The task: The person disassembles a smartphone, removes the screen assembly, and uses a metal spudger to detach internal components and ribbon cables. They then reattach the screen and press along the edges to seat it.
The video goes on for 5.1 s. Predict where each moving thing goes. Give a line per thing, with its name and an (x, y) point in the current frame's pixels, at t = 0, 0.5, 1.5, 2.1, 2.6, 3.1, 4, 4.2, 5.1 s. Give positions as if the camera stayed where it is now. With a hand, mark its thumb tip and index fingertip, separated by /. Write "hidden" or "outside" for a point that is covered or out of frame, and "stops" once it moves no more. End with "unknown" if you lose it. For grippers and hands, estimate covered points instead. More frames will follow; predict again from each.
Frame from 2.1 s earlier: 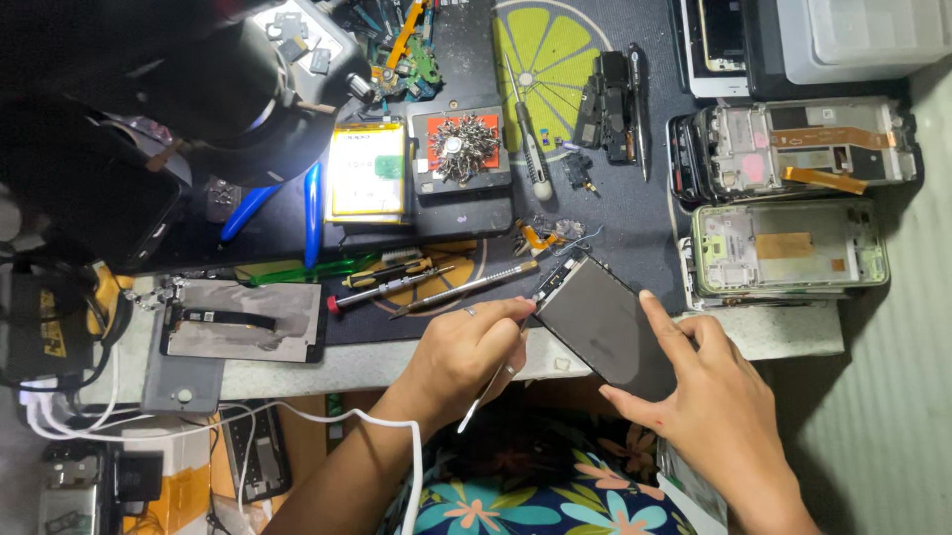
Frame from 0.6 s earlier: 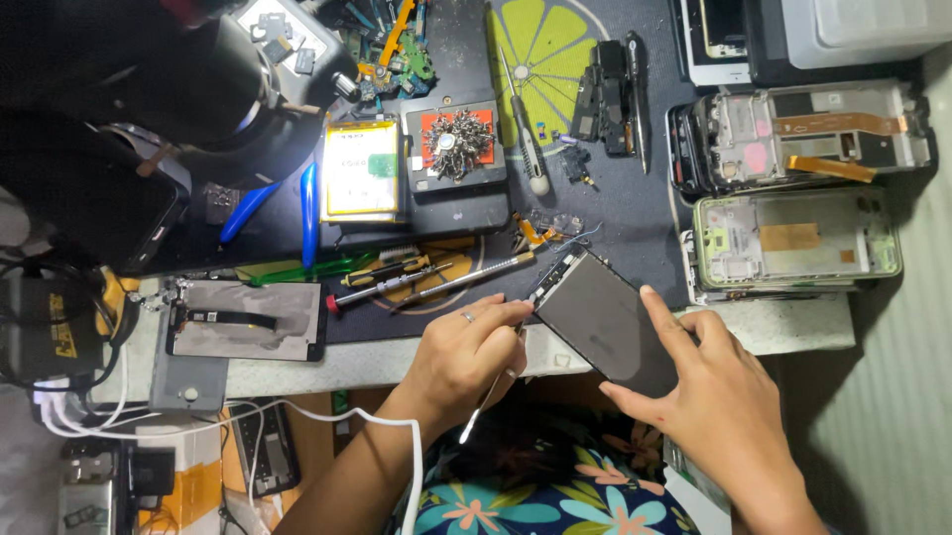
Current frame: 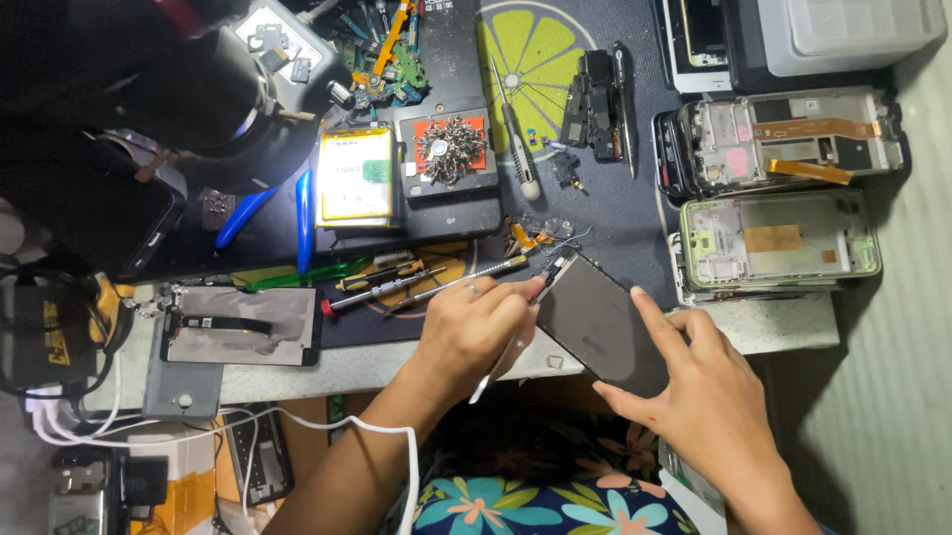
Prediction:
black smartphone with exposed screen: (602, 327) (603, 337) (605, 335) (603, 337) (599, 337) (604, 339) (602, 345) (601, 350) (609, 376)
thin white swab-like stick tool: (503, 354) (499, 388) (503, 373) (497, 388) (487, 380) (501, 366) (476, 374) (524, 343) (533, 333)
left hand: (533, 317)/(519, 316) (527, 346)/(513, 346) (530, 340)/(523, 335) (523, 354)/(519, 342) (517, 341)/(505, 336) (528, 327)/(520, 331) (540, 336)/(506, 321) (542, 311)/(525, 288) (548, 317)/(544, 303)
right hand: (602, 388)/(638, 288) (606, 400)/(633, 298) (608, 403)/(631, 295) (602, 402)/(631, 298) (604, 405)/(630, 299) (607, 408)/(630, 299) (612, 411)/(640, 307) (615, 414)/(645, 315) (620, 437)/(651, 346)

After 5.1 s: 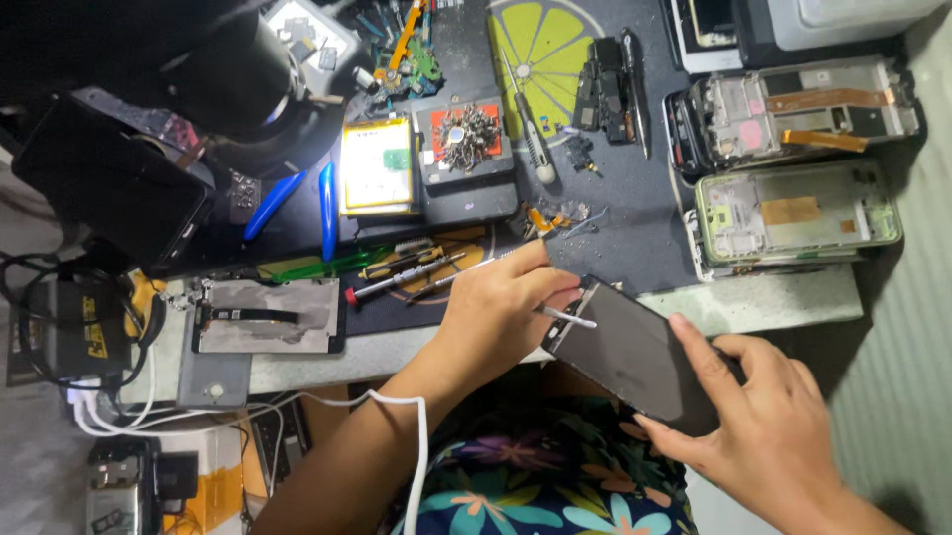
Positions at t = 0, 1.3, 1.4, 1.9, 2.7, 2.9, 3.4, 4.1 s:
black smartphone with exposed screen: (635, 357) (615, 342) (610, 339) (602, 330) stops
thin white swab-like stick tool: (559, 314) (531, 277) (524, 282) (469, 352) (513, 368) (517, 370) (505, 361) (505, 349)
left hand: (573, 298)/(569, 283) (537, 259)/(526, 233) (541, 266)/(534, 239) (499, 311)/(499, 296) (533, 334)/(543, 310) (535, 332)/(546, 309) (542, 328)/(537, 315) (537, 324)/(540, 312)
right hand: (649, 418)/(677, 322) (627, 410)/(649, 301) (623, 407)/(647, 296) (611, 398)/(629, 287) stops

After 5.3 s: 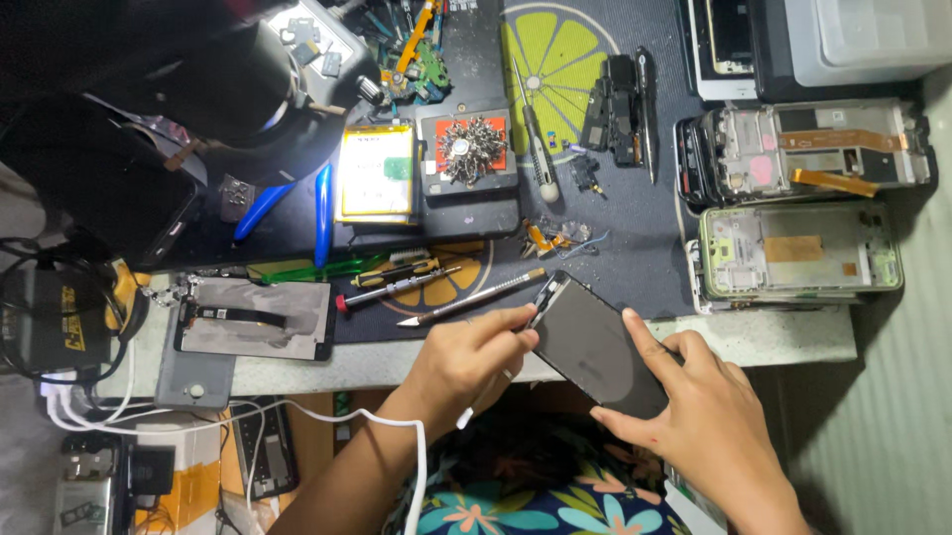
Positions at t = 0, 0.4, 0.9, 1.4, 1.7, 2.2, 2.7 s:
thin white swab-like stick tool: (494, 380) (505, 373) (510, 392) (504, 389) (506, 389) (517, 390) (516, 389)
left hand: (525, 344)/(525, 338) (534, 335)/(532, 325) (534, 355)/(537, 340) (529, 357)/(533, 339) (531, 356)/(536, 338) stops

